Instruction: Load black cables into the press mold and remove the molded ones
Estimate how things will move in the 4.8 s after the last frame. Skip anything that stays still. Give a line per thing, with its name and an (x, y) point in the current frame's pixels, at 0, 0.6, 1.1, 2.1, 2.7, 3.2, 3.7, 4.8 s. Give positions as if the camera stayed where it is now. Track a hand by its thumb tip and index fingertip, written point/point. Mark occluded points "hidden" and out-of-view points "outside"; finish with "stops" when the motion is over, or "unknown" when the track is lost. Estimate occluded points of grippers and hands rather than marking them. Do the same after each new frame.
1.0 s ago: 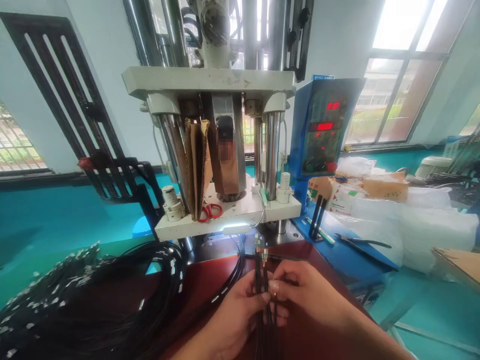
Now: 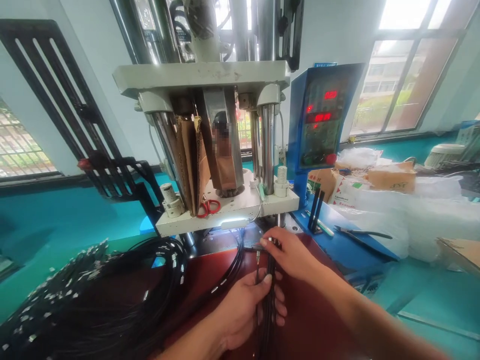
bunch of black cables with metal connectors: (268, 285) (248, 273) (270, 293) (263, 306) (259, 316) (264, 319) (264, 322) (259, 321)
metal connector holder bar: (264, 252) (264, 252) (264, 252) (271, 255) (275, 264) (275, 265) (271, 265) (274, 270)
left hand: (271, 277)/(279, 281) (253, 253)/(259, 251) (282, 308)/(281, 311) (272, 291)/(272, 282) (284, 303)/(279, 302) (292, 301)/(283, 312) (289, 305)/(284, 315) (279, 292)/(276, 300)
right hand: (265, 242)/(263, 244) (282, 256)/(286, 266) (279, 254)/(276, 254) (286, 266)/(287, 268) (289, 270)/(278, 271) (290, 271)/(279, 267) (287, 278)/(279, 269) (287, 275)/(278, 272)

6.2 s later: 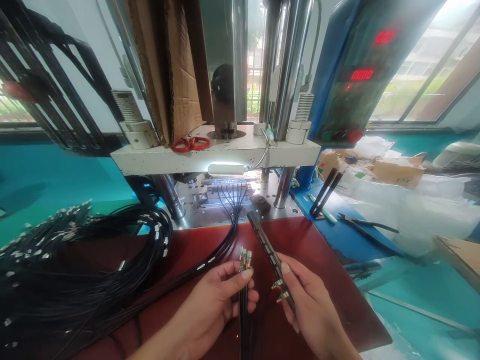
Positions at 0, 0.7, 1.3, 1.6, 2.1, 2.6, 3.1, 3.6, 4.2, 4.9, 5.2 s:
bunch of black cables with metal connectors: (245, 305) (242, 309) (243, 316) (242, 311) (239, 310) (245, 309) (240, 311) (242, 314) stops
left hand: (253, 273)/(249, 273) (266, 277)/(261, 280) (272, 277)/(264, 281) (256, 274)/(256, 273) (252, 270)/(247, 270) (254, 274)/(254, 264) (254, 266)/(250, 274) (258, 272)/(259, 284) (261, 269)/(257, 278) (262, 266)/(258, 277) (247, 281)/(249, 263)

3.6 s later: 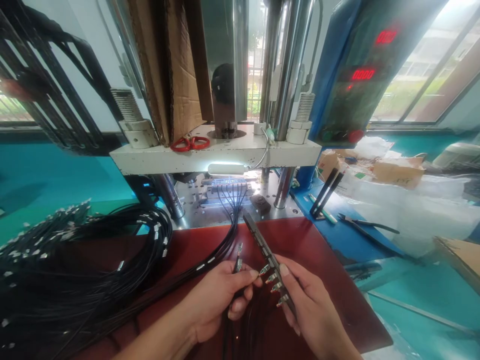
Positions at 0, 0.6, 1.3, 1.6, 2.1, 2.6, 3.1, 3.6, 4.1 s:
left hand: (258, 272)/(259, 284) (261, 270)/(257, 279) (262, 267)/(258, 277) (247, 281)/(248, 263) (249, 268)/(246, 265) (255, 260)/(247, 270) (258, 259)/(248, 266) (237, 239)/(238, 248) (241, 251)/(238, 270)

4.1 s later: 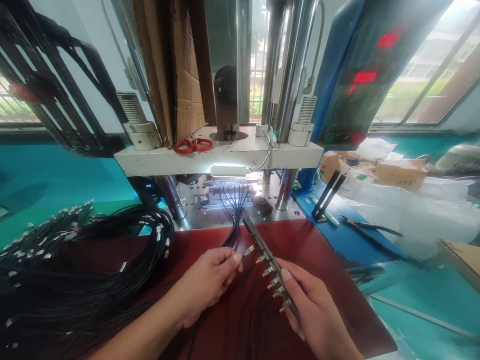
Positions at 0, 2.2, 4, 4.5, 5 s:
bunch of black cables with metal connectors: (247, 310) (246, 292) hidden (256, 291) (256, 291)
bunch of black cables with molded ends: (232, 237) (231, 241) (229, 248) hidden hidden
metal connector holder bar: (272, 265) (274, 260) (286, 276) stops
metal connector holder bar: hidden hidden hidden (255, 213) (292, 229)
white plastic molding runner: hidden hidden hidden (258, 216) (294, 232)
left hand: (244, 253)/(240, 272) (237, 198)/(240, 201) (242, 238)/(243, 246) unknown
right hand: (283, 268)/(268, 261) (283, 275)/(277, 277) unknown

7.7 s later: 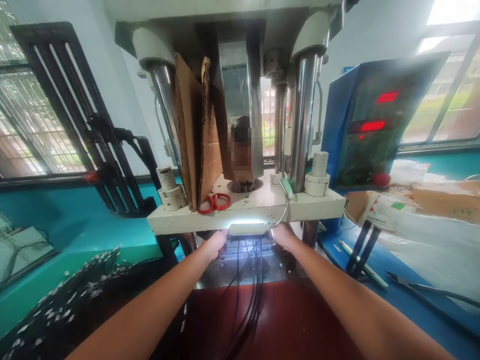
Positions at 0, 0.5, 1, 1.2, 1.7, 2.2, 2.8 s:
bunch of black cables with metal connectors: (255, 321) (245, 294) (252, 289) (253, 288) (255, 286) (244, 291) (246, 288)
metal connector holder bar: (264, 269) (247, 242) hidden hidden hidden hidden hidden

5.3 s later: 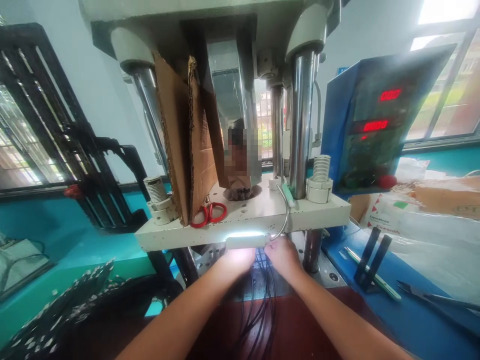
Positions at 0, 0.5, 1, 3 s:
bunch of black cables with metal connectors: (263, 298) (264, 299) (263, 303) (259, 307)
right hand: (265, 244)/(269, 248) (268, 243)/(270, 247) (276, 244)/(266, 238) (255, 239)/(251, 236)

